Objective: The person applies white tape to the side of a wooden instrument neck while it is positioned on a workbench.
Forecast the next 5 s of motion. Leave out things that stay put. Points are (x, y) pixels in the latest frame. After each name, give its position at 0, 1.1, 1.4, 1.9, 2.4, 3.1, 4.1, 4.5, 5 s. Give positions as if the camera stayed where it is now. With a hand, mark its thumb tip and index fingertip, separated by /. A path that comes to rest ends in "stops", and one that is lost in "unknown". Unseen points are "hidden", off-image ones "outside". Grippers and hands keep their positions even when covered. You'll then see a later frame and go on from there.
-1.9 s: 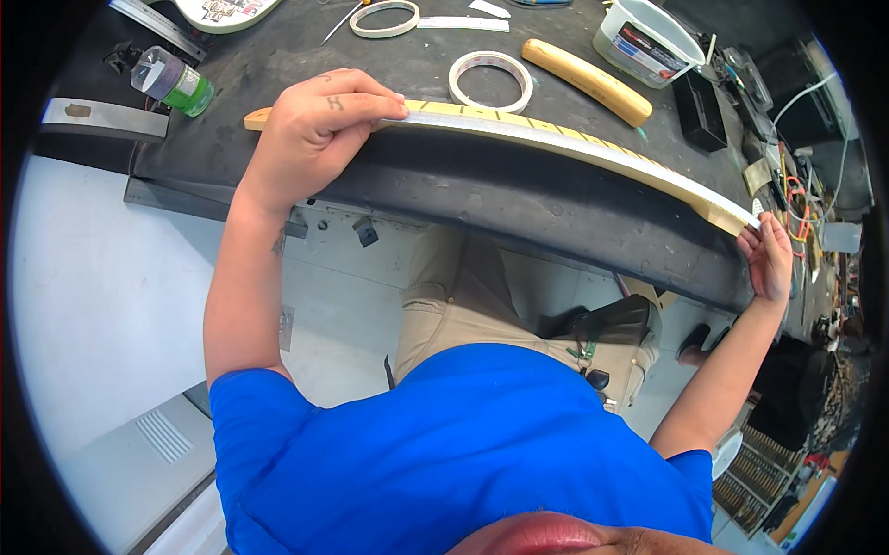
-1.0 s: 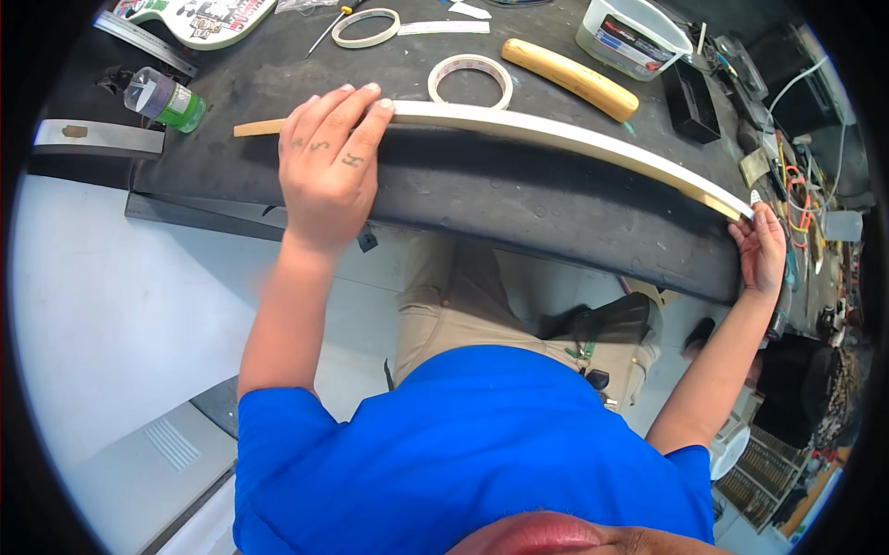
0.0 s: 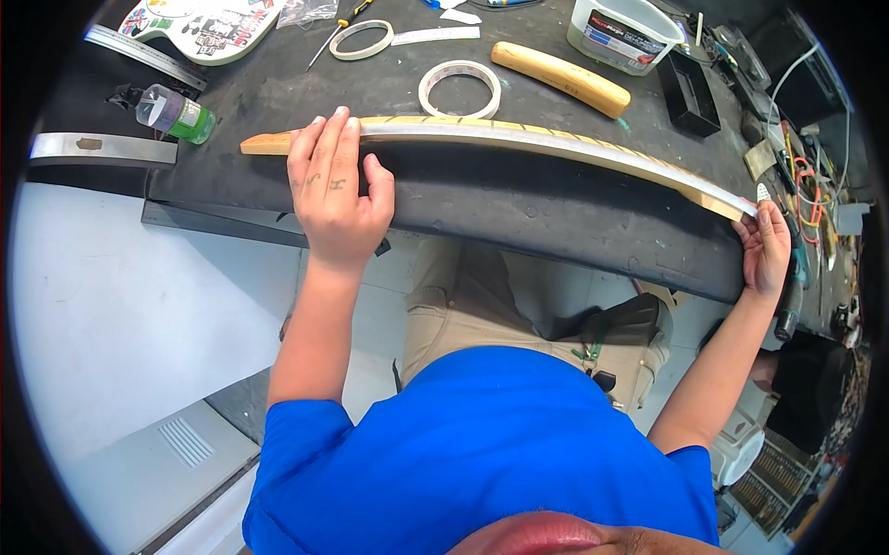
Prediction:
left hand: (364, 160)/(356, 118) (404, 160)/(394, 90) (428, 192)/(383, 118) (455, 206)/(407, 114) (446, 198)/(403, 115) (469, 198)/(442, 113) (473, 197)/(453, 114) (502, 207)/(499, 118) (525, 202)/(525, 100)
right hand: (765, 212)/(757, 203) (767, 209)/(757, 195) (768, 221)/(759, 209) (767, 224)/(758, 216) (767, 229)/(759, 222) (767, 221)/(756, 212) stops

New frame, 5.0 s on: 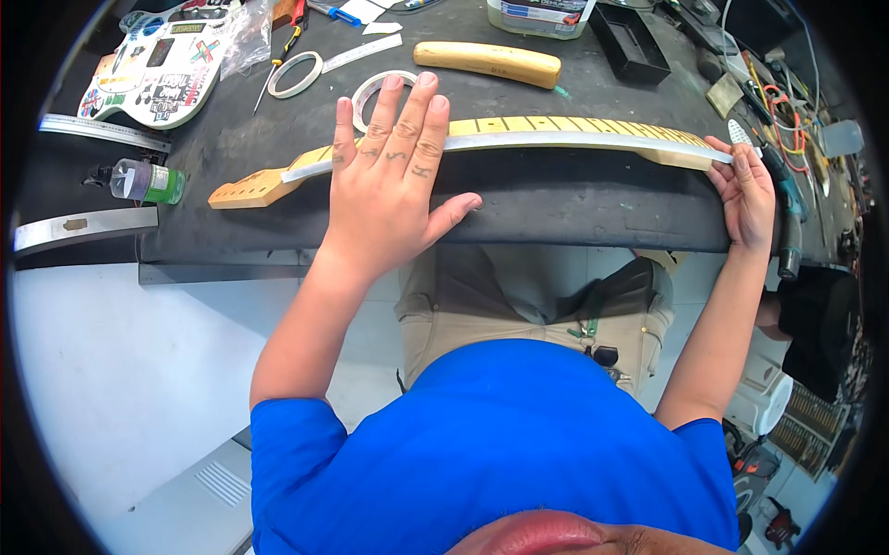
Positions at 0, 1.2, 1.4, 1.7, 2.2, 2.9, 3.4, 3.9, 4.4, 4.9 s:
wooden guitar neck: (467, 132) (476, 133) (484, 129) (502, 126) (497, 127) (532, 127) (554, 128) (574, 130) (578, 134) (587, 132)
long strip of white tape: (500, 139) (508, 142) (512, 139) (514, 139) (509, 139) (535, 143) (553, 144) (571, 147) (568, 150) (575, 146)
left hand: (474, 196)/(443, 96) (474, 199)/(469, 105) (488, 201)/(483, 99) (504, 200)/(506, 96) unknown
right hand: (741, 152)/(728, 147) (740, 153)/(725, 148) (737, 151)/(723, 147) (734, 149)/(726, 153) (733, 150)/(724, 153) (731, 150)/(722, 152) (726, 151)/(716, 154) (723, 150)/(718, 158) (720, 149)/(714, 157) (726, 155)/(718, 162)

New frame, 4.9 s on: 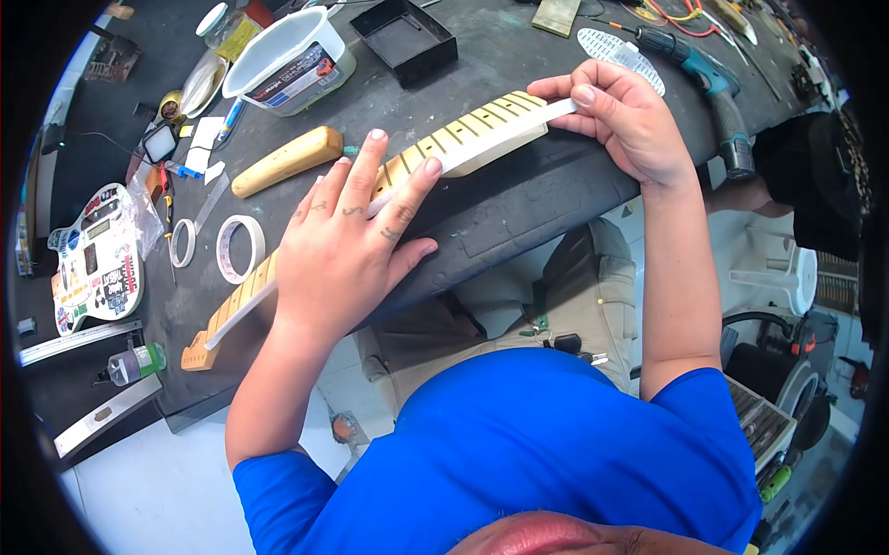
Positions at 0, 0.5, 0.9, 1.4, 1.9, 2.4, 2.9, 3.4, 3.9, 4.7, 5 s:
wooden guitar neck: (385, 180) (387, 181) (386, 179) (394, 175) (376, 187) (381, 178) (383, 177) (384, 177) (383, 174) (309, 229) (300, 231)
long strip of white tape: (379, 204) (382, 205) (380, 202) (396, 193) (443, 161) (490, 126) (490, 128) (489, 129) (491, 127) (255, 288) (255, 282)
right hand: (577, 84)/(574, 97) (570, 84)/(570, 96) (566, 85)/(561, 93) (563, 82)/(560, 92) (562, 81)/(557, 88) (558, 79)/(549, 87) (557, 80)/(548, 86) (552, 81)/(547, 87) (552, 78)/(546, 85) (532, 73)/(529, 81) (523, 76)/(526, 87)

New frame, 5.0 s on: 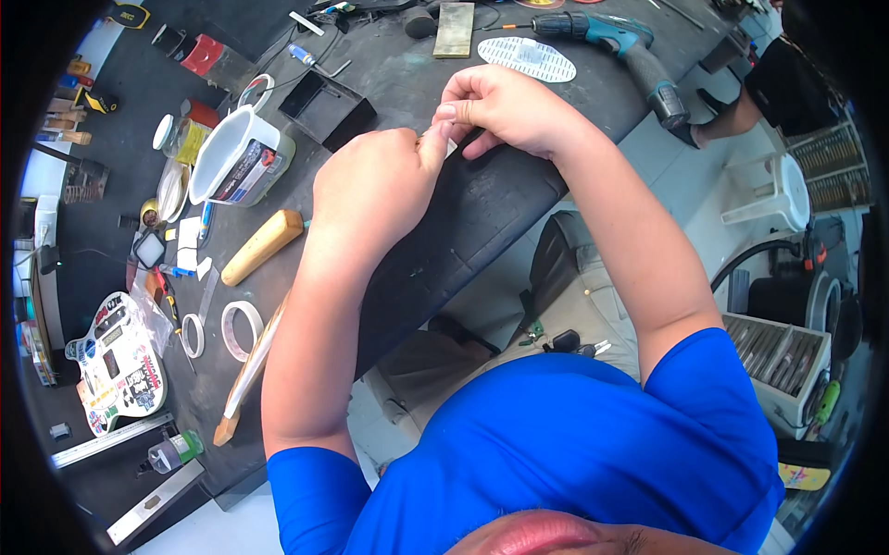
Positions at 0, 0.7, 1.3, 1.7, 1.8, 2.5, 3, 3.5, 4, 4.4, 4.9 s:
wooden guitar neck: (283, 307) (309, 267) (310, 263) (319, 255) (319, 257) (331, 278) (313, 271) (292, 283) (293, 280) stops
long strip of white tape: (257, 358) (294, 292) (295, 287) (310, 262) (310, 264) (349, 288) (315, 253) (291, 265) (293, 260) stops
left hand: (437, 129)/(406, 175) (435, 124)/(411, 158) (431, 121)/(403, 160) (434, 115)/(408, 155) (436, 114)/(409, 154) (476, 135)/(430, 143) (447, 94)/(418, 104) (446, 140)/(383, 104) (435, 166)/(389, 109) (428, 154)/(400, 101) (431, 153)/(401, 102)
right hand: (434, 111)/(443, 118) (448, 107)/(430, 92) (442, 126)/(444, 117) (500, 108)/(501, 102) (515, 109)/(515, 103) (493, 116)/(497, 108) (455, 147)/(424, 86) (431, 129)/(392, 68) (436, 145)/(402, 88) (439, 135)/(404, 83) (445, 139)/(413, 77)

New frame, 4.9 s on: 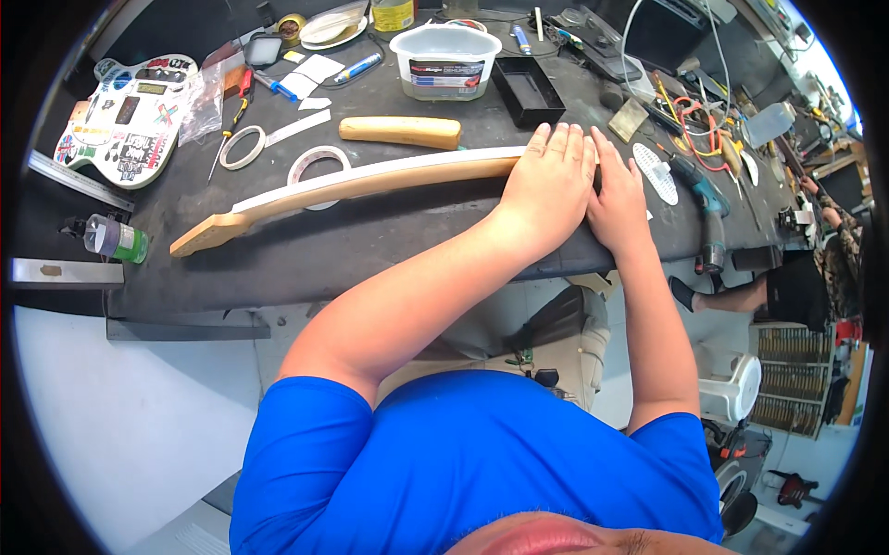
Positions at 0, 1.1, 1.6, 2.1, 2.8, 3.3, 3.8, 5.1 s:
wooden guitar neck: (396, 178) (394, 177) (386, 177) (383, 182) (384, 215) (385, 219) (399, 200) (379, 211)
wider roll of white tape: (320, 171) (320, 171) (320, 171) (320, 171) (320, 171) (320, 171) (325, 173) (429, 251)
long strip of white tape: (410, 162) (408, 163) (401, 165) (399, 171) (409, 232) (409, 235) (427, 215) hidden
left hand: (576, 180)/(586, 136) (509, 214)/(522, 146) (324, 233)/(288, 170) (254, 225)/(240, 192) (269, 269)/(249, 212) (275, 268)/(237, 222) (305, 197)/(313, 180) (396, 300)/(422, 267)
right hand: (580, 179)/(597, 128) (584, 174)/(590, 134) (593, 174)/(595, 135) (594, 176)/(597, 140) (597, 214)/(607, 155) (589, 214)/(610, 153) (606, 196)/(620, 146) (450, 217)/(454, 200)

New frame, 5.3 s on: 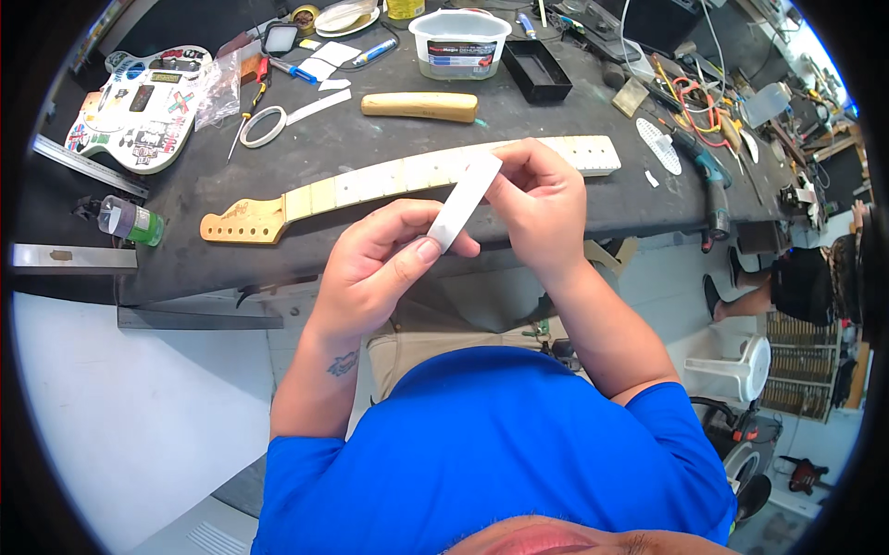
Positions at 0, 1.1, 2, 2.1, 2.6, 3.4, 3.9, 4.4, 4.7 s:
wider roll of white tape: (463, 203) (414, 200) (367, 163) (372, 166) (282, 130) (304, 131) stops
short piece of white tape: hidden hidden hidden hidden (392, 200) (308, 194) (321, 200) stops
left hand: (432, 240)/(457, 216) (441, 242)/(445, 218) (405, 208)/(400, 189) (399, 207)/(399, 185) (301, 146)/(300, 131) (307, 171)/(315, 174) (318, 176)/(318, 181) stops
right hand: (477, 171)/(477, 165) (466, 207)/(461, 186) (417, 206)/(422, 176) (417, 206)/(421, 189) (421, 188)/(401, 174) (334, 226)/(318, 198) (335, 222)/(320, 218) stops

